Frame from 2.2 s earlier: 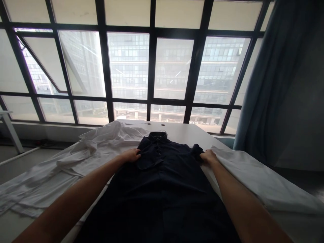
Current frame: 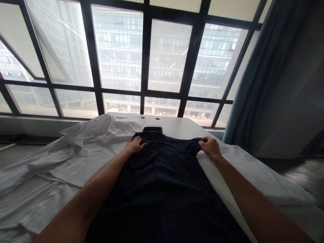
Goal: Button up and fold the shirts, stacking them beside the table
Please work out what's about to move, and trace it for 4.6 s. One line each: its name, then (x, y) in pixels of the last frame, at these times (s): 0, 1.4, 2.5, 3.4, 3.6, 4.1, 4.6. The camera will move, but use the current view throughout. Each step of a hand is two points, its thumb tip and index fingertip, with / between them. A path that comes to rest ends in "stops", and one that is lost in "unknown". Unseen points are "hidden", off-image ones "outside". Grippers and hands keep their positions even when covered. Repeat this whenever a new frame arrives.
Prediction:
navy short-sleeved shirt: (157, 180) (153, 172) (152, 169) (154, 175) (153, 174) (153, 172) (152, 166)
left hand: (146, 144)/(142, 139) (157, 153)/(155, 147) (156, 151)/(155, 144) (140, 139)/(135, 138) (139, 136)/(136, 137) (137, 124)/(134, 124) (141, 136)/(139, 129)
right hand: (200, 142)/(200, 142) (168, 140)/(165, 137) (167, 141)/(163, 139) (166, 140)/(170, 141) (167, 140)/(169, 141) (172, 128)/(173, 129) (163, 136)/(167, 132)

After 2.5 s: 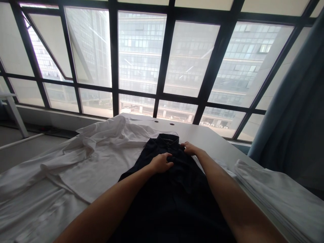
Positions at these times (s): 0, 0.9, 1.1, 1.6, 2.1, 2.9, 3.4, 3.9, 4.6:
navy short-sleeved shirt: (166, 185) (168, 192) (166, 190) (167, 189) (166, 181) (173, 207) (179, 233) outside (183, 240)
left hand: (173, 164)/(172, 155) (155, 147)/(149, 145) (153, 143)/(150, 143) (153, 129)/(150, 128) (156, 143)/(154, 135) outside/(144, 203) outside outside outside
right hand: (185, 152)/(180, 149) (184, 151)/(188, 152) (185, 151)/(187, 152) (192, 139)/(194, 139) (181, 146)/(185, 141) (215, 214)/(207, 200) outside outside outside

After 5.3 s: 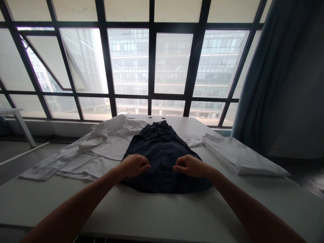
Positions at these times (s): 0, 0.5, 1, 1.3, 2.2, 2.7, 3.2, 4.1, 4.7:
navy short-sleeved shirt: (161, 158) (161, 158) (170, 158) (172, 158) (163, 157) (163, 156) (164, 157) (163, 158) (167, 178)
left hand: (149, 168)/(147, 169) (128, 172)/(122, 167) (155, 160)/(152, 158) (168, 178)/(165, 174) (152, 182)/(149, 174) (161, 188)/(158, 183) (164, 175)/(164, 176) (148, 165)/(150, 156) (149, 199)/(154, 199)
right hand: (175, 169)/(180, 172) (193, 164)/(200, 161) unknown

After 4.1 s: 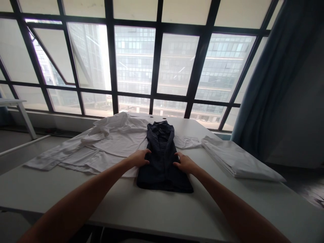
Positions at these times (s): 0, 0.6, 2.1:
navy short-sleeved shirt: (163, 157) (166, 176) (162, 167)
left hand: (148, 163)/(150, 154) (148, 193)/(152, 194) (156, 151)/(158, 151)
right hand: (174, 163)/(174, 155) (190, 195)/(190, 194) (165, 166)/(165, 168)

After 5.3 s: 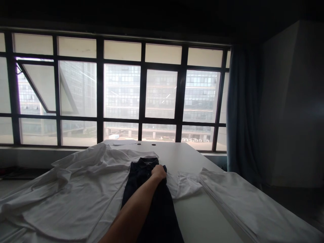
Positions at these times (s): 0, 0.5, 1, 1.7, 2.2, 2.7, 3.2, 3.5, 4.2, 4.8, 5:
navy short-sleeved shirt: (151, 206) (152, 213) (154, 223) outside outside outside outside outside outside outside outside
left hand: (165, 173)/(163, 171) (162, 165)/(160, 162) (163, 172)/(164, 166) outside/(135, 220) outside/(135, 216) (131, 238)/(133, 207) (129, 233)/(132, 210) outside/(125, 227) outside unknown

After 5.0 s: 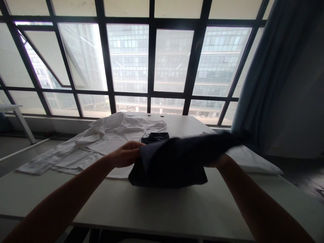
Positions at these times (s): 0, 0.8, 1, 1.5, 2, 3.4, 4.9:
navy short-sleeved shirt: (167, 161) (162, 153) (161, 160) (161, 159) (161, 158) (161, 160) (171, 160)
left hand: (144, 152)/(144, 159) (147, 135)/(146, 136) (146, 143)/(143, 140) (149, 147)/(145, 142) (146, 146)/(145, 140) (152, 142)/(149, 137) (155, 167)/(158, 155)

